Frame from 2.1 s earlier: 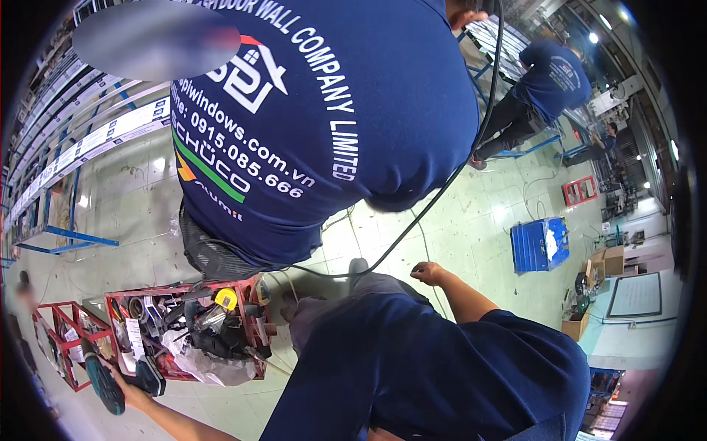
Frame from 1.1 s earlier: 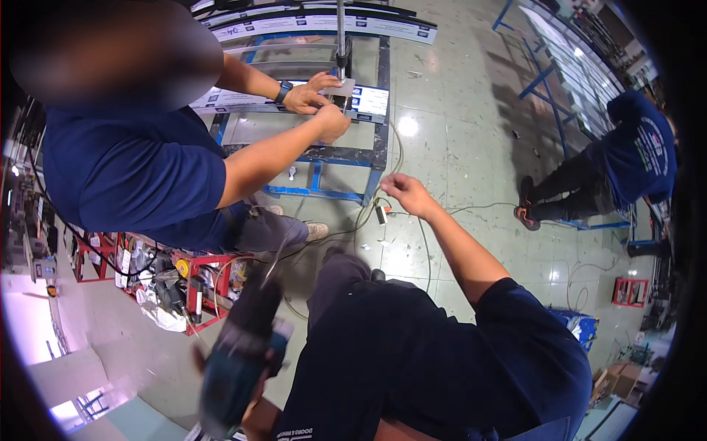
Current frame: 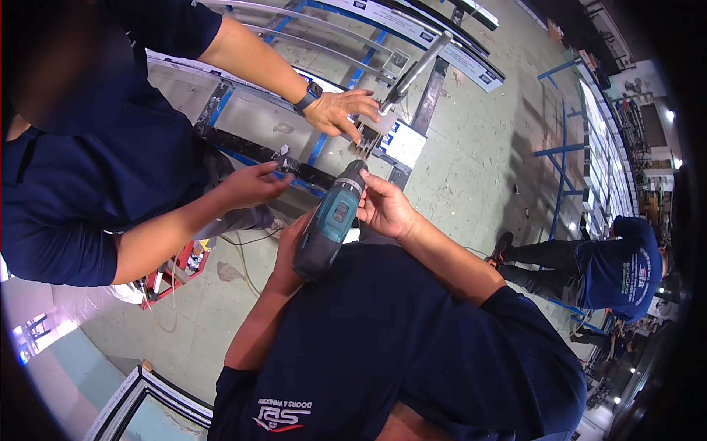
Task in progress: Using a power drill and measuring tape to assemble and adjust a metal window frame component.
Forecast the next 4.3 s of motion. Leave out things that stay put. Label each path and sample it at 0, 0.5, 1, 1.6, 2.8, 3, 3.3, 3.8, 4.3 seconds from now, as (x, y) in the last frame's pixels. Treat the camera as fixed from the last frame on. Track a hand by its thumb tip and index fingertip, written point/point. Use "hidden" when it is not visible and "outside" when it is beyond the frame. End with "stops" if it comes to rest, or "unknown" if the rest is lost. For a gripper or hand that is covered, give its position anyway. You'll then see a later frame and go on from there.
teal cordless drill: (329, 225) (336, 220) (346, 210) (348, 204) (345, 208) (342, 207) (316, 238) (275, 292) (280, 325)
left hand: (337, 241)/(331, 213) (343, 228)/(339, 204) (348, 217)/(345, 188) (347, 209)/(334, 173) (347, 212)/(339, 169) (346, 212)/(339, 167) (322, 236)/(315, 194) (292, 303)/(273, 265) (298, 339)/(278, 314)
right hand: (365, 170)/(349, 181) (368, 165)/(346, 175) (375, 157)/(353, 166) (368, 165)/(400, 114) (370, 159)/(397, 111) (370, 160)/(397, 110) (369, 162)/(397, 112) (379, 169)/(391, 143) (419, 233)/(425, 221)

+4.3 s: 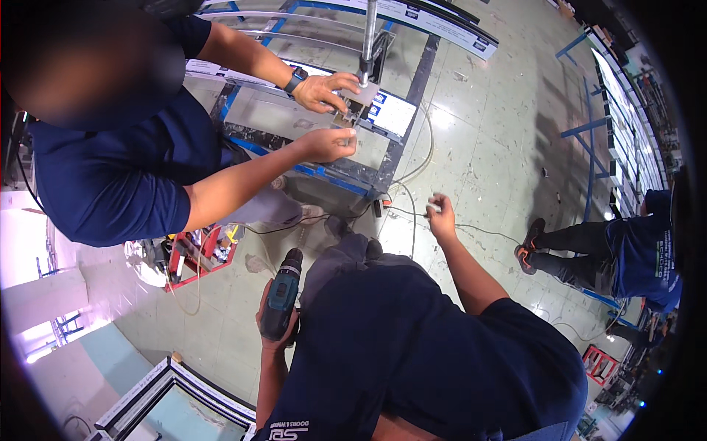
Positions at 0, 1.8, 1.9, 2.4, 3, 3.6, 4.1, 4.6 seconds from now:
teal cordless drill: (281, 298) (152, 248) (150, 261) stops
yellow tape measure: hidden (163, 230) (163, 230) (166, 233) (266, 303) (339, 270) (415, 232) (414, 155)
left hand: (293, 309)/(273, 282) (149, 254)/(138, 238) (154, 237)/(147, 226) (170, 234)/(161, 222) (272, 296)/(265, 282) (407, 265)/(409, 260) (419, 237)/(415, 227) (394, 156)/(394, 147)
right hand: (427, 208)/(434, 196) (366, 311)/(377, 305) (360, 308)/(370, 302) (392, 316)/(400, 309) (416, 299)/(420, 293) (401, 258)/(392, 257) (418, 238)/(405, 235) (415, 150)/(398, 148)

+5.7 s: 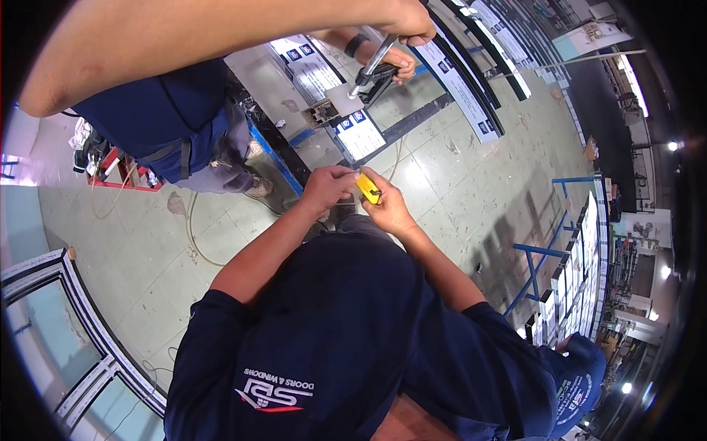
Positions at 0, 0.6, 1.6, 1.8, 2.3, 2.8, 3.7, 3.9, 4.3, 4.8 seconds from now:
yellow tape measure: (369, 189) (370, 197) (380, 206) (370, 196) (364, 187) (364, 190) (359, 188) (360, 193) hidden hidden
left hand: (358, 176)/(358, 177) (357, 181)/(353, 183) (348, 147)/(345, 154) (346, 142)/(340, 150) (343, 131)/(340, 143) (346, 133)/(344, 143) (341, 131)/(339, 141) (346, 174)/(348, 170) (384, 189)/(405, 195) (390, 192)/(400, 193)
right hand: (359, 200)/(364, 170) (363, 196)/(362, 185) (371, 181)/(367, 194) (366, 169)/(362, 180) (364, 163)/(363, 165) (365, 166)/(365, 168) (361, 164)/(361, 168) (361, 170)/(363, 169) (353, 176)/(359, 166) (363, 177)/(362, 168)

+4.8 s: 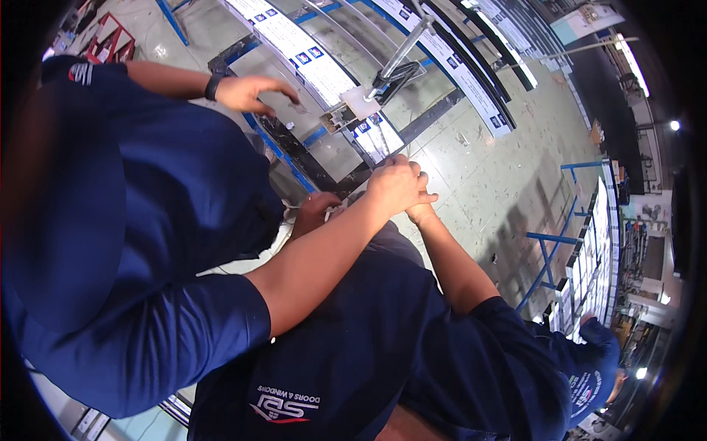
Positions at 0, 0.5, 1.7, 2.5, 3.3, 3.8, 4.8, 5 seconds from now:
left hand: (411, 193)/(420, 194) (277, 289)/(274, 291) (310, 321)/(302, 314) (311, 315)/(304, 312) (312, 307)/(304, 295) (316, 309)/(306, 296) (306, 313)/(300, 310) (306, 313)/(299, 310)
right hand: (382, 179)/(380, 169) (400, 233)/(397, 235) (417, 283)/(418, 281) (422, 275)/(422, 274) stops

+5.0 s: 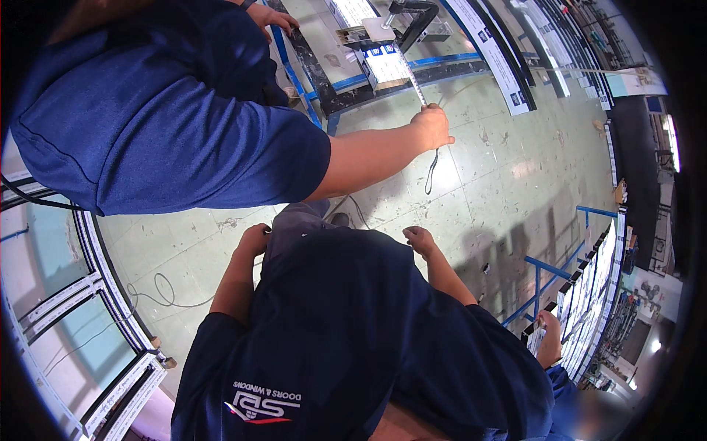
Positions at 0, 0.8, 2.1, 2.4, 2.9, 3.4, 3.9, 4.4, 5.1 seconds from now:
left hand: (274, 235)/(269, 232) (274, 235)/(269, 231) (272, 242)/(269, 234) (272, 251)/(272, 245) (273, 256)/(270, 251) (276, 241)/(273, 239) (288, 197)/(284, 195) (308, 224)/(304, 227) (401, 231)/(398, 232)
right hand: (403, 231)/(403, 232) (401, 231)/(402, 232) (397, 233)/(399, 233) (396, 237)/(397, 237) (397, 251)/(398, 251) (398, 240)/(400, 242) (437, 128)/(439, 128) (420, 16)/outside (416, 8)/(409, 3)

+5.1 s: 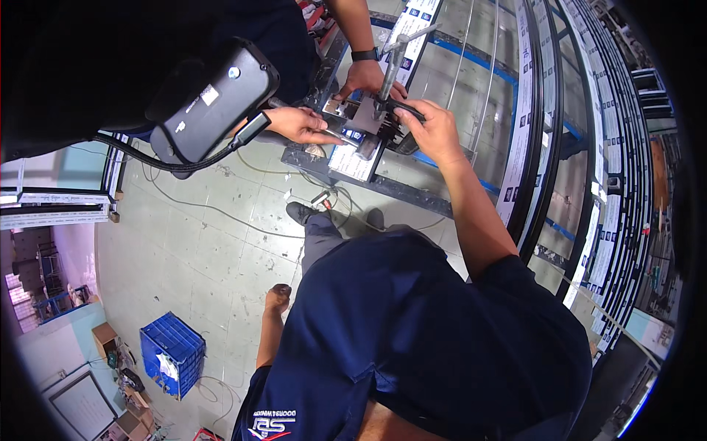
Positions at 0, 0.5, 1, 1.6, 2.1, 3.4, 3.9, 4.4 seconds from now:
left hand: (287, 286)/(288, 285) (290, 275)/(287, 274) (294, 265)/(291, 265) (391, 208)/(388, 194) (298, 256)/(295, 258) (294, 267)/(289, 266) stops
right hand: (400, 114)/(403, 105) (399, 114)/(400, 105) (391, 114)/(397, 101) (372, 112)/(382, 92) (371, 112)/(383, 99) (371, 110)/(381, 91) (370, 111)/(385, 95) (371, 113)/(387, 105)

